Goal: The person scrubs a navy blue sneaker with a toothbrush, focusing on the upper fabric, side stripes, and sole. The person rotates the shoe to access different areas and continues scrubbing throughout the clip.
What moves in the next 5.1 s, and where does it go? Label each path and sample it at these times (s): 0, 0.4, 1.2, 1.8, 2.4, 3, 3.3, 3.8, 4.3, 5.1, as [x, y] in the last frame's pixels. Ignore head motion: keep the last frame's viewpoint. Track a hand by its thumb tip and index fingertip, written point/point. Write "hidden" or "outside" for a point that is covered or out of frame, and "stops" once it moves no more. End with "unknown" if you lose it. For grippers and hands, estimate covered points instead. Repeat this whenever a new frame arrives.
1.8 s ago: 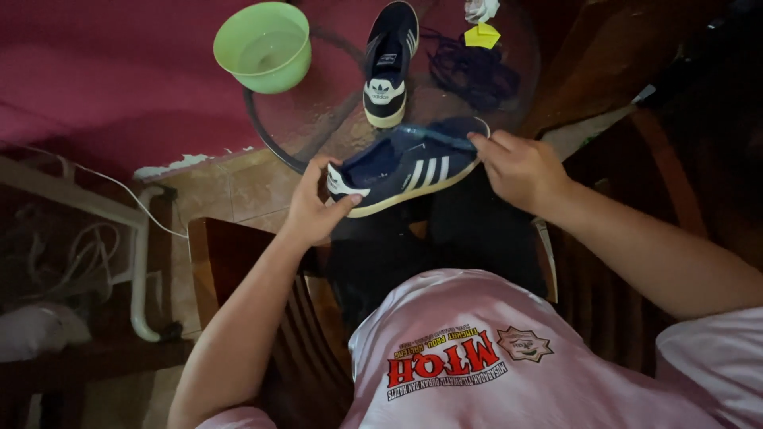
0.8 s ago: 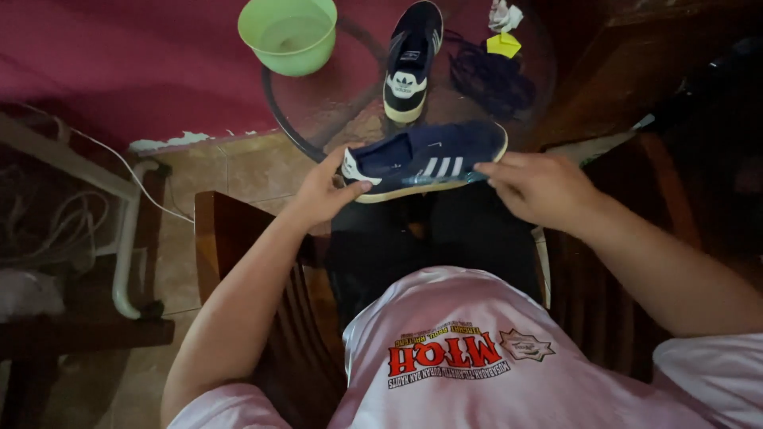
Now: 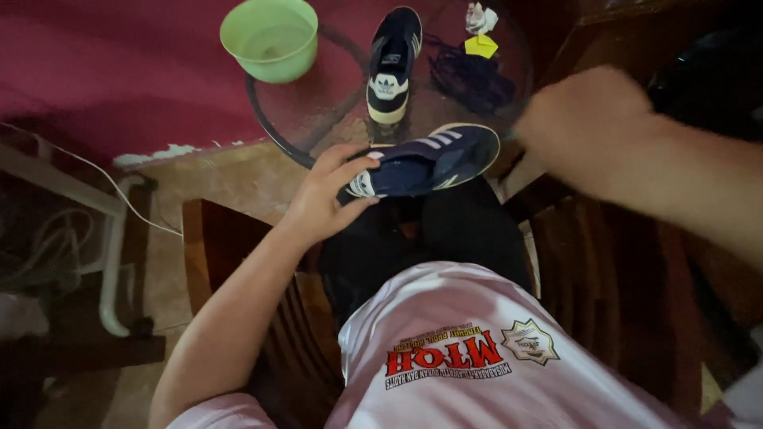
navy sneaker with white stripes: [422, 163] [417, 181] [424, 171] [420, 167] [421, 163] [418, 164] [421, 161] [410, 158] [411, 156] [402, 164]
blue toothbrush: [505, 138] [431, 161] [496, 145] [452, 203] [522, 128] [501, 119] [514, 99] [476, 140] [455, 119] [393, 126]
left hand: [376, 196]/[375, 160] [381, 206]/[385, 176] [381, 198]/[380, 159] [376, 198]/[376, 161] [364, 190]/[360, 153] [369, 189]/[363, 153] [364, 186]/[359, 149] [355, 181]/[347, 144] [353, 176]/[349, 140] [357, 174]/[349, 138]
right hand: [557, 132]/[562, 160] [465, 158]/[484, 175] [539, 151]/[538, 144] [497, 176]/[447, 161] [517, 156]/[508, 147] [510, 147]/[510, 135] [524, 134]/[524, 120] [512, 140]/[496, 122] [500, 124]/[476, 115] [418, 107]/[419, 110]

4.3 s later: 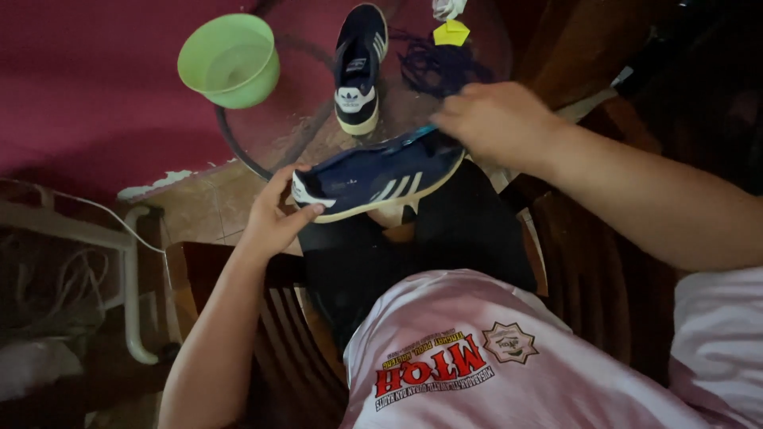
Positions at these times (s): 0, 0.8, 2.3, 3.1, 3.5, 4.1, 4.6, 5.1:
navy sneaker with white stripes: [379, 176] [370, 187] [367, 155] [368, 160] [357, 161] [370, 159] stops
blue toothbrush: [420, 132] [348, 155] [401, 177] [387, 179] [347, 169] [389, 151] [380, 159] [387, 148]
left hand: [321, 206]/[312, 169] [324, 204]/[311, 168] [332, 205]/[319, 178] [339, 211]/[316, 169] [336, 210]/[309, 165] stops
right hand: [468, 131]/[441, 125] [371, 132]/[373, 134] [420, 177]/[429, 177] [432, 173]/[421, 177] [385, 165]/[365, 165] [409, 153]/[405, 155] [382, 166]/[364, 168] [422, 155]/[400, 150]

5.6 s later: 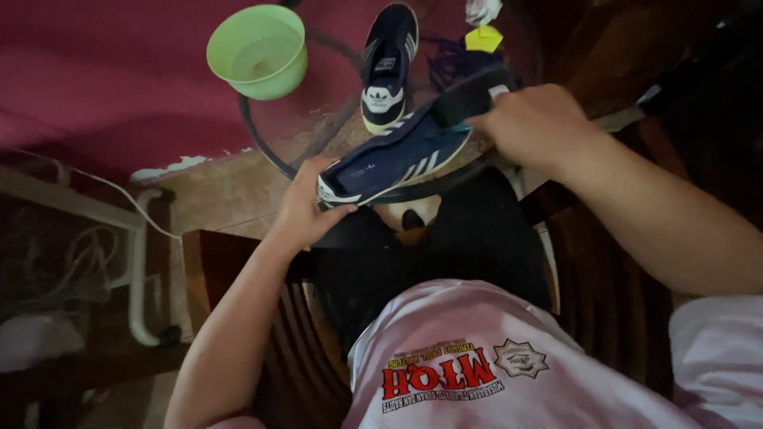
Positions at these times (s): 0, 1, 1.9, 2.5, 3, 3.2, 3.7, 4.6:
navy sneaker with white stripes: [399, 155] [385, 168] [385, 163] [385, 182] [396, 187] [393, 186] [392, 179] [406, 165]
blue toothbrush: [459, 126] [379, 170] [470, 46] [401, 178] [377, 180] [371, 156] [401, 145] [499, 134]
left hand: [356, 206]/[336, 158] [353, 203]/[335, 155] [331, 190]/[319, 153] [347, 213]/[332, 165] [358, 217]/[343, 167] [354, 218]/[341, 168] [351, 211]/[330, 154] [368, 211]/[337, 161]
right hand: [498, 132]/[479, 139] [431, 160]/[394, 154] [468, 78]/[485, 58] [427, 174]/[403, 163] [419, 170]/[402, 164] [401, 171]/[403, 162] [423, 164]/[417, 163] [544, 149]/[530, 144]

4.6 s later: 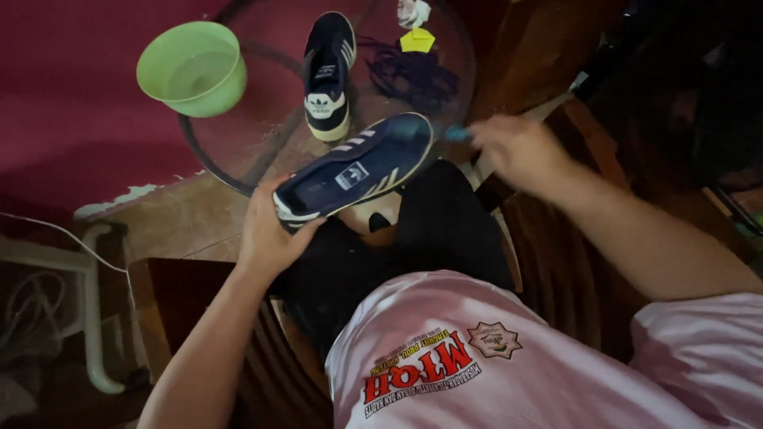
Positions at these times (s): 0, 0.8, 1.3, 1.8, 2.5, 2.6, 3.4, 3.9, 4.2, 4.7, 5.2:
navy sneaker with white stripes: [355, 170] [359, 170] [357, 157] [360, 167] [358, 163] [356, 162] [366, 165] [371, 171] [374, 172] [373, 176] [374, 181]
blue toothbrush: [441, 132] [424, 178] [418, 175] [424, 145] [407, 156] [379, 193] [420, 122] [397, 154] [410, 145] [385, 180] [428, 129]
left hand: [324, 219]/[286, 174] [331, 223]/[349, 212] [328, 223]/[340, 209] [339, 225]/[352, 219] [342, 235]/[355, 222] [341, 230]/[355, 222] [345, 233]/[360, 231] [354, 241]/[369, 236] [357, 245]/[370, 236] [360, 245]/[371, 241] [356, 247]/[376, 241]
right hand: [484, 141]/[470, 138] [476, 172]/[458, 172] [464, 168]/[468, 177] [466, 168]/[463, 168] [442, 178]/[433, 159] [431, 206]/[412, 189] [452, 144]/[436, 130] [444, 165]/[427, 155] [453, 157]/[441, 146] [436, 178]/[437, 176] [457, 157]/[458, 155]

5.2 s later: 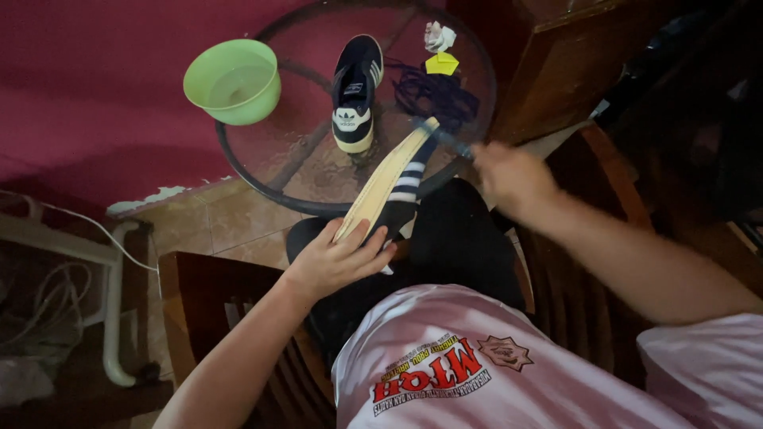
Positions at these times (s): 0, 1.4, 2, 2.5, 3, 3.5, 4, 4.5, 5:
navy sneaker with white stripes: [393, 186] [389, 178] [373, 171] [365, 171] [357, 175] [353, 170] [356, 166] stops
blue toothbrush: [448, 139] [454, 137] [473, 116] [431, 159] [459, 126] [430, 154] [364, 192] [360, 190] [419, 160]
left hand: [372, 248]/[391, 244] [360, 233]/[382, 239] [331, 211]/[290, 188] [325, 195]/[292, 187] [311, 195]/[285, 188] [319, 204]/[282, 185] [314, 199]/[310, 201] [299, 194]/[316, 203] [351, 225]/[307, 173]
right hand: [475, 168]/[476, 166] [485, 160]/[474, 163] [487, 153]/[482, 141] [462, 197]/[452, 181] [478, 156]/[469, 146] [451, 180]/[443, 170] [402, 218]/[393, 211] [410, 217]/[386, 201] [453, 191]/[432, 170]

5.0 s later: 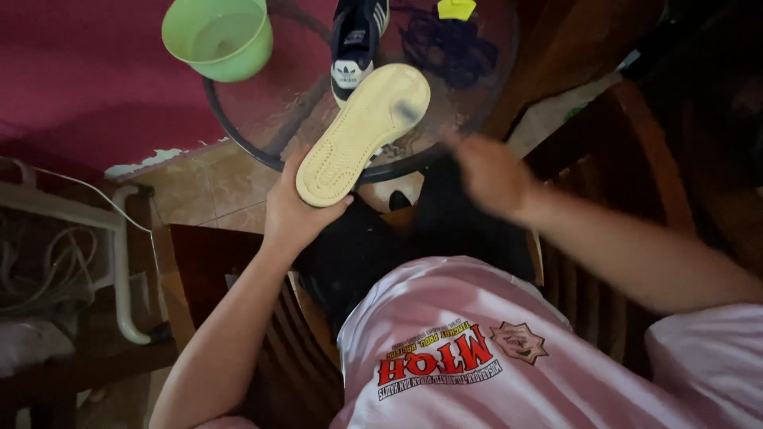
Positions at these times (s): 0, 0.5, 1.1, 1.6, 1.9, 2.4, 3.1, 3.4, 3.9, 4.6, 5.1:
navy sneaker with white stripes: [362, 133] [365, 136] [367, 140] [366, 138] [363, 139] [363, 144] [365, 141] [369, 142] [375, 145] [357, 143] [360, 144]
blue toothbrush: [429, 125] [437, 120] [440, 106] [382, 164] [360, 180] [391, 136] [424, 114] [421, 103] [446, 100] [439, 124] [363, 193]
left hand: [354, 199]/[305, 142] [357, 197]/[314, 153] [352, 206]/[313, 157] [349, 201]/[312, 153] [352, 200]/[313, 148] [352, 207]/[317, 154] [353, 205]/[316, 158] [355, 206]/[318, 159] [354, 205]/[321, 162] [343, 189]/[300, 159] [351, 207]/[307, 163]
right hand: [466, 161]/[444, 137] [467, 160]/[449, 140] [472, 150]/[452, 125] [440, 183]/[414, 166] [420, 198]/[382, 181] [437, 172]/[413, 156] [453, 144]/[439, 129] [456, 138]/[434, 115] [467, 128]/[450, 103] [453, 161]/[442, 132] [414, 210]/[389, 197]

